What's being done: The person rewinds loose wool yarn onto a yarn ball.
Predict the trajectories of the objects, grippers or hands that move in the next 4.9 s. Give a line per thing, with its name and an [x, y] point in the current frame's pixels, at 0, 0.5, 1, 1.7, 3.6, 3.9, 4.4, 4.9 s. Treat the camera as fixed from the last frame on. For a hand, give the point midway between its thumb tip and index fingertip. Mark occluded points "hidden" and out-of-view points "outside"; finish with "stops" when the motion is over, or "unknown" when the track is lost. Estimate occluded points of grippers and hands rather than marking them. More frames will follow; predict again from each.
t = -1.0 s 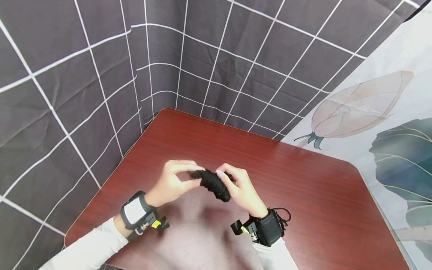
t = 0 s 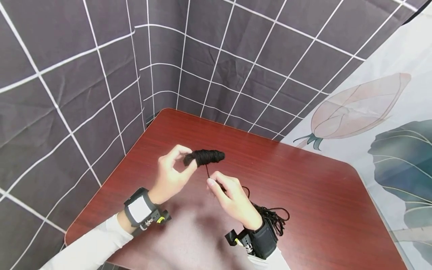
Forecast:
black wool yarn ball with its loose strand: [205, 157] [209, 164] [213, 206] [215, 186] [216, 187] [204, 152] [204, 150] [207, 169]
left hand: [199, 162] [200, 164] [210, 190] [207, 179] [206, 177] [198, 155] [197, 155] [198, 169]
right hand: [213, 185] [220, 177] [219, 180] [218, 175] [230, 170] [214, 184] [214, 182] [216, 181]

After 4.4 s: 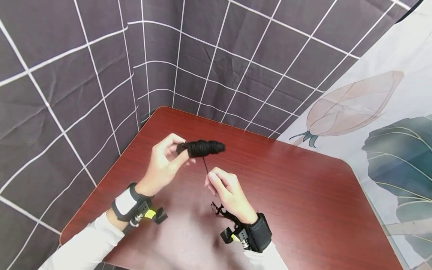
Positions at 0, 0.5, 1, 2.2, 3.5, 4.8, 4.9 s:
black wool yarn ball with its loose strand: [201, 149] [204, 168] [210, 189] [205, 174] [209, 187] [205, 163] [204, 163]
left hand: [194, 154] [195, 167] [200, 183] [197, 173] [201, 179] [207, 166] [208, 166]
right hand: [211, 181] [213, 179] [222, 171] [223, 166] [226, 172] [211, 176] [210, 177]

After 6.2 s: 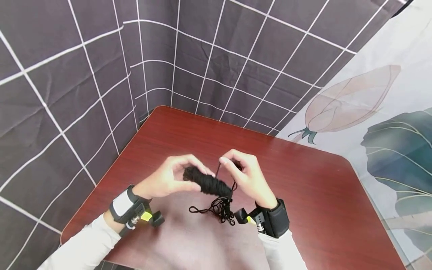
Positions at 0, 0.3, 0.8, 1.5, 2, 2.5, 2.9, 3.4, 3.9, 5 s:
black wool yarn ball with its loose strand: [207, 183] [193, 145] [196, 151] [185, 138] [195, 157] [204, 179] [197, 154] [193, 147] [194, 149] [201, 166]
left hand: [205, 178] [195, 151] [192, 153] [184, 143] [192, 158] [202, 175] [201, 158] [194, 151] [191, 152] [198, 165]
right hand: [222, 167] [209, 183] [212, 175] [209, 177] [213, 169] [218, 162] [211, 175] [208, 179] [210, 177] [217, 174]

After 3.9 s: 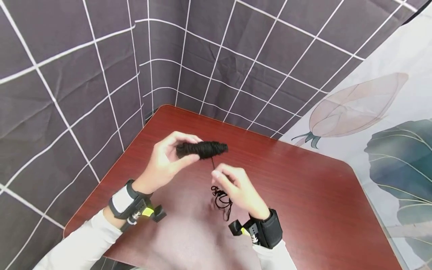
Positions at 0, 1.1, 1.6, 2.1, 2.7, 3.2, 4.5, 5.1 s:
black wool yarn ball with its loose strand: [202, 149] [208, 167] [212, 183] [207, 181] [206, 179] [199, 156] [204, 181] [204, 180]
left hand: [199, 153] [206, 165] [209, 176] [205, 176] [204, 175] [201, 157] [203, 174] [201, 172]
right hand: [217, 178] [223, 175] [225, 170] [225, 168] [227, 166] [224, 173] [222, 166] [221, 165]

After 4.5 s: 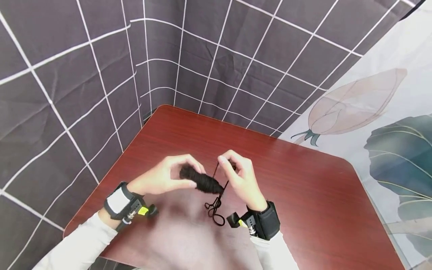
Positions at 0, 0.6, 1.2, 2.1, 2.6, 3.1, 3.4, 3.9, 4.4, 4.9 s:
black wool yarn ball with its loose strand: [201, 181] [201, 179] [204, 180] [194, 149] [190, 142] [201, 162] [197, 162] [197, 146] [212, 175] [210, 174]
left hand: [200, 174] [199, 172] [200, 174] [194, 154] [189, 146] [196, 162] [199, 165] [195, 149] [207, 173] [208, 173]
right hand: [220, 166] [219, 165] [219, 165] [212, 178] [208, 182] [208, 176] [211, 177] [204, 185] [211, 171] [216, 167]

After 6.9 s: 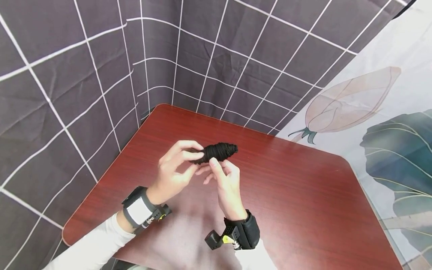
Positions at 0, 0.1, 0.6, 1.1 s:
black wool yarn ball with its loose strand: [215, 152] [216, 153] [206, 155] [204, 172]
left hand: [203, 157] [206, 160] [203, 157] [203, 173]
right hand: [208, 160] [210, 160] [221, 156] [213, 174]

